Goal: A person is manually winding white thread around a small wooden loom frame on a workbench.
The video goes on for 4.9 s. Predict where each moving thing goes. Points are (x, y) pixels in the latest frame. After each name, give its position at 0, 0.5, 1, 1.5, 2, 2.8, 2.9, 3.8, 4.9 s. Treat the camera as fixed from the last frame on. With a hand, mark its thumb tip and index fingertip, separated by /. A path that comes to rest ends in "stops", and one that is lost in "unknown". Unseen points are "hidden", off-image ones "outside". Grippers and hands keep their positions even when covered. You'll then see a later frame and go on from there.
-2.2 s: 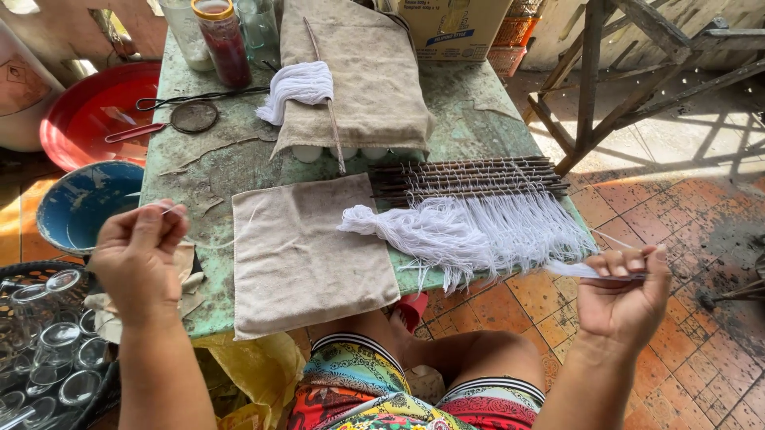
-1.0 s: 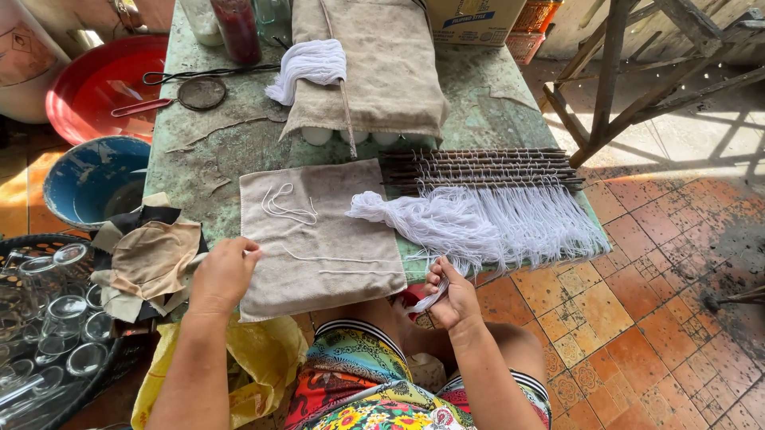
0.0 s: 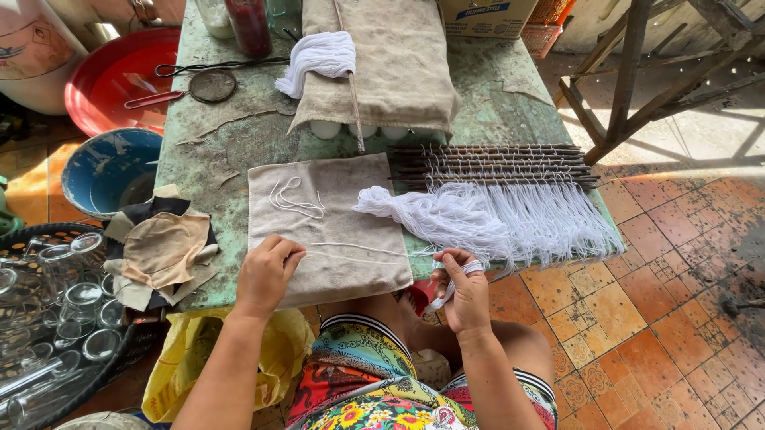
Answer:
small bunch of white threads: (454, 281) (474, 274) (480, 273) (469, 292) (408, 320) (451, 286) (454, 287) (456, 290) (401, 285)
white thread strand: (365, 253) (374, 243) (392, 260) (409, 281) (392, 279) (420, 280) (420, 284) (427, 278) hidden
white thread strand: (294, 199) (294, 199) (294, 199) (294, 199) (294, 199) (294, 199) (294, 199) (294, 199) (329, 238)
left hand: (305, 252)/(302, 254) (311, 239)/(307, 238) (349, 250)/(352, 243) (422, 277)/(421, 277) (430, 296)/(431, 293) (418, 277)/(417, 279) (417, 275)/(418, 277) (404, 279)/(404, 280) (322, 223)/(317, 222)
right hand: (447, 254)/(447, 251) (467, 252)/(477, 238) (444, 264)/(462, 237) (426, 282)/(451, 248) (417, 273)/(399, 271) (428, 273)/(426, 272) (425, 274)/(428, 271) (484, 281)/(473, 271) (380, 288)/(374, 279)

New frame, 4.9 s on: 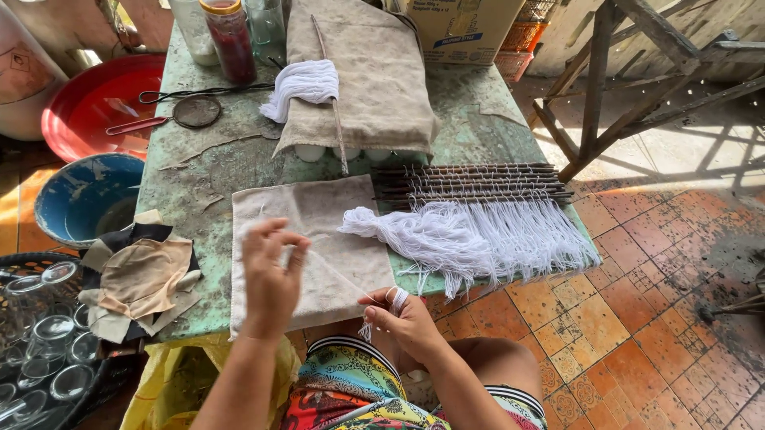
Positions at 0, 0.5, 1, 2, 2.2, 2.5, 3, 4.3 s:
small bunch of white threads: (390, 306) (418, 303) (445, 298) (432, 309) (448, 299) (430, 296) (437, 305) (427, 306)
white thread strand: (317, 260) (385, 292) (337, 276) (353, 270) (361, 267) (365, 284) (387, 298) (396, 294)
left hand: (309, 247)/(304, 245) (369, 291)/(375, 288) (269, 268)/(267, 267) (292, 272)/(282, 274) (286, 266)/(283, 268) (344, 269)/(351, 265) (395, 297)/(393, 297) (396, 295)/(395, 298)
right hand: (368, 310)/(362, 301) (397, 282)/(391, 282) (425, 277)/(420, 279) (444, 275)/(437, 274) (450, 270)/(449, 267) (397, 295)/(400, 294) (400, 298)/(400, 300) (401, 292)/(405, 292)

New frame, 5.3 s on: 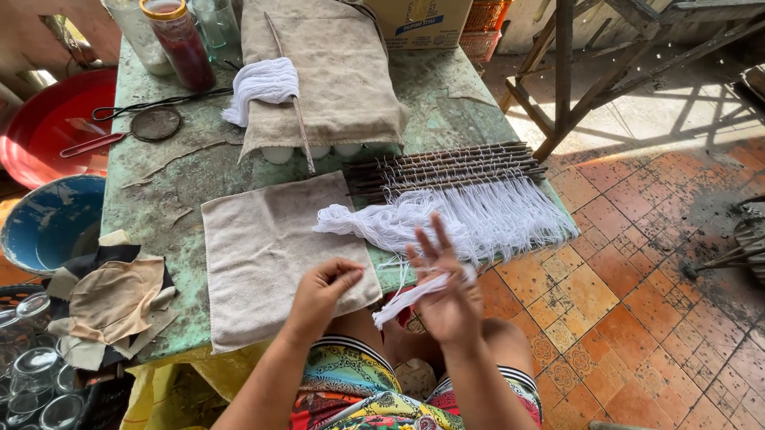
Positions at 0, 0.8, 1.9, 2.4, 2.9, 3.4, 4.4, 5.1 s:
small bunch of white threads: (427, 288) (375, 241) (374, 268) (437, 262) (432, 270) (429, 288) (397, 384) (411, 381)
white thread strand: hidden (315, 219) (275, 285) (329, 268) (342, 268) (357, 273) (351, 411) (360, 403)
left hand: (362, 273)/(364, 270) (309, 214)/(309, 218) (336, 270)/(346, 269) (267, 277)/(267, 277) (286, 274)/(281, 278) (294, 277)/(290, 280) (345, 389)/(365, 359) (376, 392)/(374, 387)
right hand: (444, 276)/(440, 265) (350, 242)/(364, 212) (349, 269)/(346, 272) (419, 249)/(418, 253) (416, 251)/(416, 252) (436, 253)/(439, 245) (349, 398)/(347, 359) (388, 366)/(388, 352)

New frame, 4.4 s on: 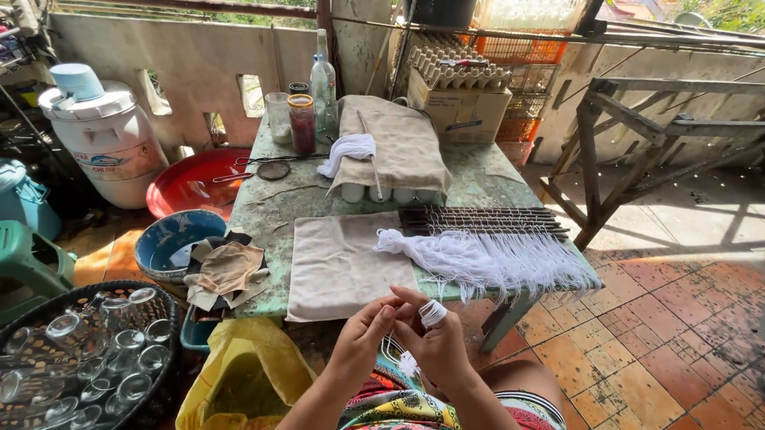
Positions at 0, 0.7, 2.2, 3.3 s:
small bunch of white threads: (429, 317) (439, 327) (456, 320) (420, 347)
white thread strand: (392, 334) (399, 333) (410, 314) (409, 330)
left hand: (391, 310)/(406, 303) (413, 319)/(411, 317) (407, 320)/(406, 322) (410, 317)/(413, 315)
right hand: (392, 324)/(395, 290) (422, 311)/(423, 303) (420, 317)/(418, 315) (407, 375)/(409, 377)

